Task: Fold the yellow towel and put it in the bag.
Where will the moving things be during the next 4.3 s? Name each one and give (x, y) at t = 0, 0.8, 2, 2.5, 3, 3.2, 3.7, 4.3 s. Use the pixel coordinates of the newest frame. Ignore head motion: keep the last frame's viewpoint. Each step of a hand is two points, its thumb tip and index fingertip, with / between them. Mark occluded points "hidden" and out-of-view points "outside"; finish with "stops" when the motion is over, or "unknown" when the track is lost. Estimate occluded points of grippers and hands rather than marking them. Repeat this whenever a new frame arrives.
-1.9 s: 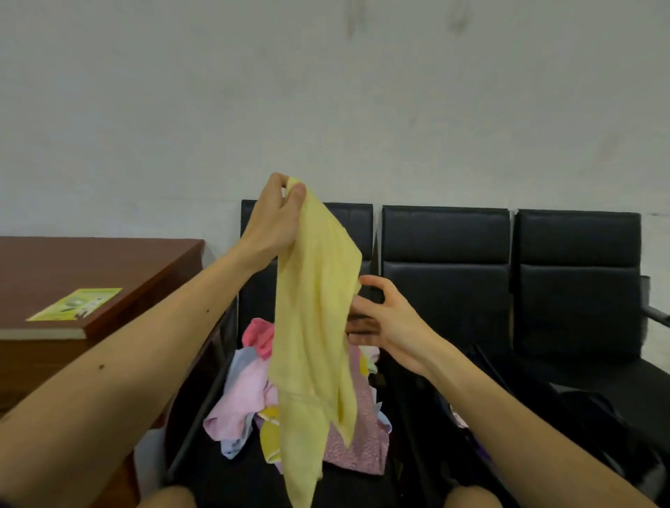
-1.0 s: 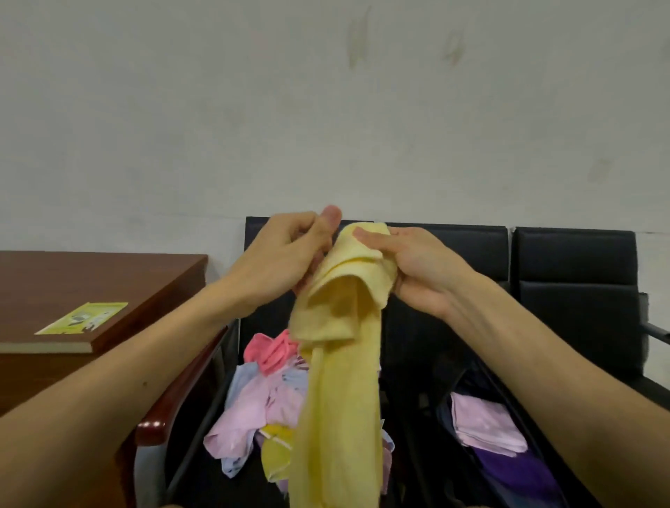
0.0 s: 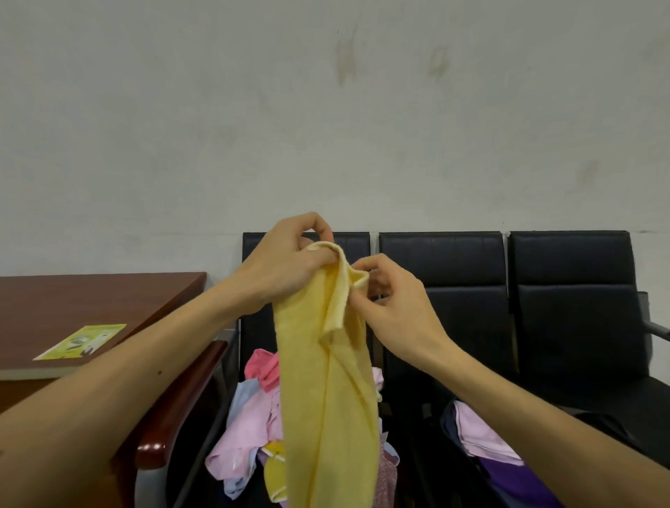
pale yellow towel: (329, 377) (308, 387) (347, 382) (333, 393) (324, 410) (352, 420) (341, 424) (317, 408)
left hand: (337, 249)/(335, 249) (331, 277)/(317, 280) (310, 264)/(288, 267) (340, 260)/(327, 220) (264, 262)/(258, 238) (271, 338)/(267, 324) (321, 385)/(337, 397) (314, 328)/(327, 332)
right hand: (340, 287)/(346, 273) (311, 319)/(357, 327) (392, 267)/(404, 252) (368, 320)/(349, 331) (335, 413)/(324, 395) (340, 342)/(327, 327) (346, 314)/(343, 298) (380, 328)/(331, 354)

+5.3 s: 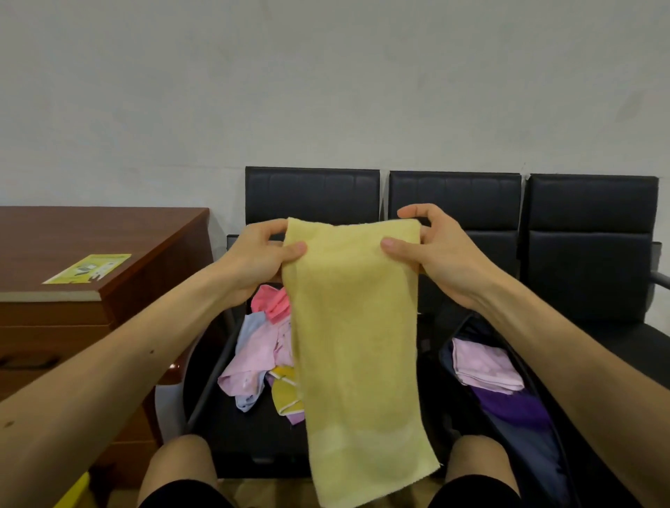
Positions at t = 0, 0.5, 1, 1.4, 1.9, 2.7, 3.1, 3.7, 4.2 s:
pale yellow towel: (356, 356) (343, 343) (355, 342) (354, 337) (337, 311) (368, 353) (370, 325) (380, 317) (372, 310)
left hand: (306, 245)/(309, 230) (306, 236)/(306, 244) (323, 269)/(318, 261) (324, 245)/(320, 255) (318, 168)/(322, 183) (314, 252)/(330, 293) (336, 261)/(359, 270) (326, 265)/(319, 240) (339, 268)/(332, 238)
right hand: (380, 242)/(395, 212) (377, 251)/(375, 241) (381, 267)/(385, 267) (390, 260)/(400, 270) (361, 307)/(352, 294) (390, 260)/(376, 246) (390, 261)/(378, 244) (397, 271)/(402, 265) (402, 271)/(406, 243)

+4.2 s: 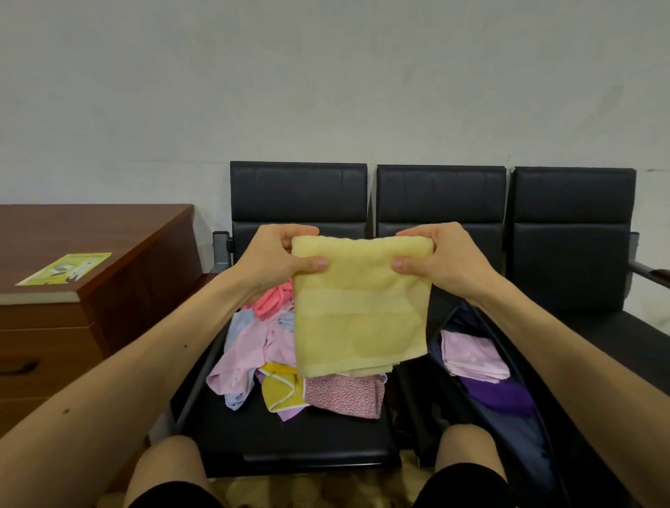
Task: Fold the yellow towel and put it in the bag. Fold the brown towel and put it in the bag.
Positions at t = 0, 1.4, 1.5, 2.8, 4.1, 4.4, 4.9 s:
pale yellow towel: (360, 304) (503, 385) (509, 384) (542, 358) (475, 363) stops
reddish-brown towel with leaf pattern: (345, 395) (345, 395) (345, 395) (345, 395) (345, 395) (345, 395) (332, 295)
left hand: (327, 263)/(318, 232) (484, 362)/(494, 379) (498, 367)/(498, 377) (549, 345)/(537, 339) (445, 341)/(449, 335) (357, 364)/(356, 361) (318, 355)/(306, 353)
right hand: (390, 264)/(393, 236) (505, 352)/(494, 353) (512, 357)/(505, 357) (554, 338)/(539, 357) (446, 346)/(451, 345) (388, 364)/(395, 357) (350, 380)/(365, 369)

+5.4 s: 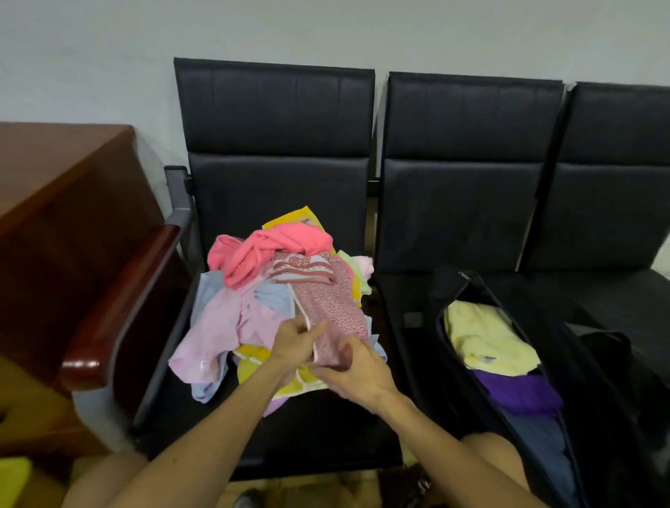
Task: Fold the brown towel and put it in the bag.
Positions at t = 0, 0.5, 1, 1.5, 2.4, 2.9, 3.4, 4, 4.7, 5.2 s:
reddish-brown towel with leaf pattern: (330, 309) (354, 293) (341, 323) (404, 416) (352, 504) (329, 408) (346, 449) (325, 427) (312, 503) outside
left hand: (326, 325)/(319, 337) (356, 126)/(358, 140) outside (274, 157)/(232, 117) (357, 116)/(403, 166) (160, 83)/(189, 107) (112, 303)/(120, 297) (117, 211)/(138, 221) (331, 252)/(342, 263) (391, 370)/(366, 313)
right hand: (313, 370)/(338, 355) (382, 245)/(416, 222) (395, 271)/(508, 148) (594, 14)/(488, 152) (320, 372)/(341, 269) (546, 255)/(520, 252) (546, 219)/(526, 220) (567, 208)/(539, 258) (349, 257)/(334, 309) (389, 158)/(324, 307)

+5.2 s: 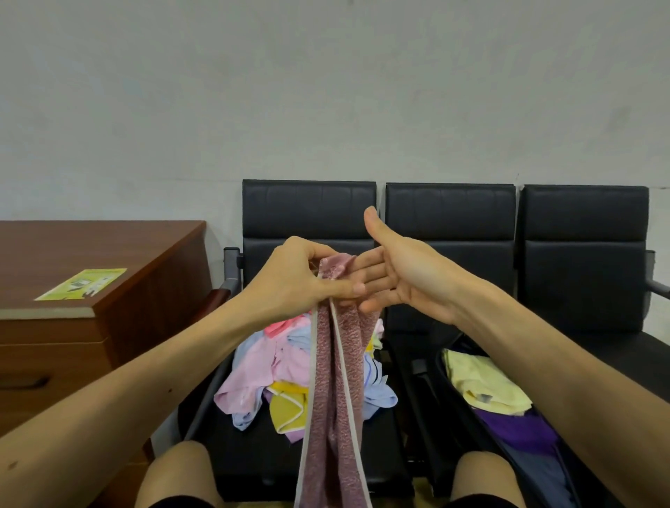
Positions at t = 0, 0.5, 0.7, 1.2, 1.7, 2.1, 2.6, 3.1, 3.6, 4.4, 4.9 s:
reddish-brown towel with leaf pattern: (335, 388) (330, 369) (332, 365) (365, 355) (343, 376) (316, 392) (348, 407) (358, 397) (339, 398) (333, 328) (341, 351)
left hand: (367, 286)/(359, 274) (325, 245)/(344, 249) (313, 242)/(330, 251) (300, 224)/(320, 228) (320, 249)/(334, 257) (291, 247)/(296, 254) (266, 300)/(287, 315) (284, 324)/(341, 352) (318, 281)/(330, 288) (305, 239)/(308, 253) (310, 277)/(312, 256)
right hand: (359, 213)/(343, 274) (375, 303)/(373, 283) (380, 274)/(372, 271) (406, 223)/(396, 228) (404, 273)/(384, 284) (335, 413)/(329, 400) (345, 359)/(329, 350) (395, 271)/(379, 278) (381, 314)/(365, 314) (388, 247)/(391, 251) (405, 255)/(398, 244)

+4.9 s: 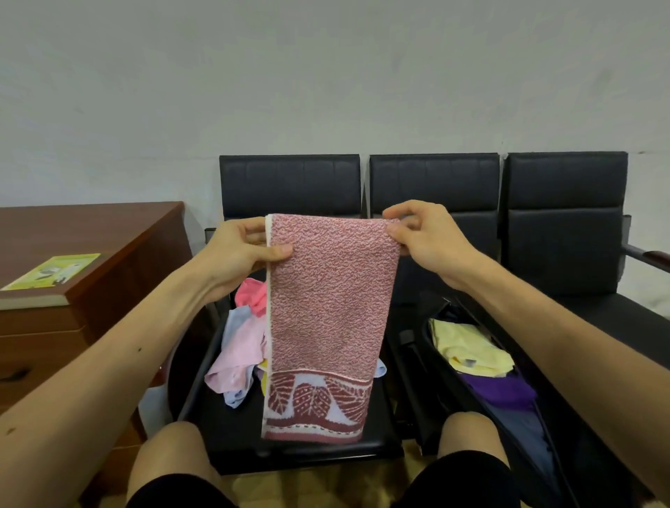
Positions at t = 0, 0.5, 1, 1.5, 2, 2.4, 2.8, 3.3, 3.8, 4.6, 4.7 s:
reddish-brown towel with leaf pattern: (327, 325) (335, 328) (338, 328) (316, 363) (356, 346) (355, 364) (341, 341) (347, 317) (359, 336) (458, 368) (467, 350)
left hand: (291, 251)/(292, 230) (296, 246)/(292, 246) (290, 230)/(296, 232) (275, 235)/(275, 243) (279, 284)/(318, 298) (301, 295)/(294, 268) (287, 269)/(300, 258) (322, 297)/(315, 258) (331, 299)/(326, 288) (445, 375)/(436, 360) (457, 356)/(444, 336)
right hand: (388, 224)/(381, 214) (373, 260)/(373, 253) (381, 243)/(386, 259) (346, 348)/(333, 329) (363, 282)/(347, 279) (365, 323)/(369, 300) (368, 306)/(371, 280) (376, 289)/(388, 276) (389, 302)/(400, 298) (479, 355)/(479, 346) (488, 342)/(490, 332)

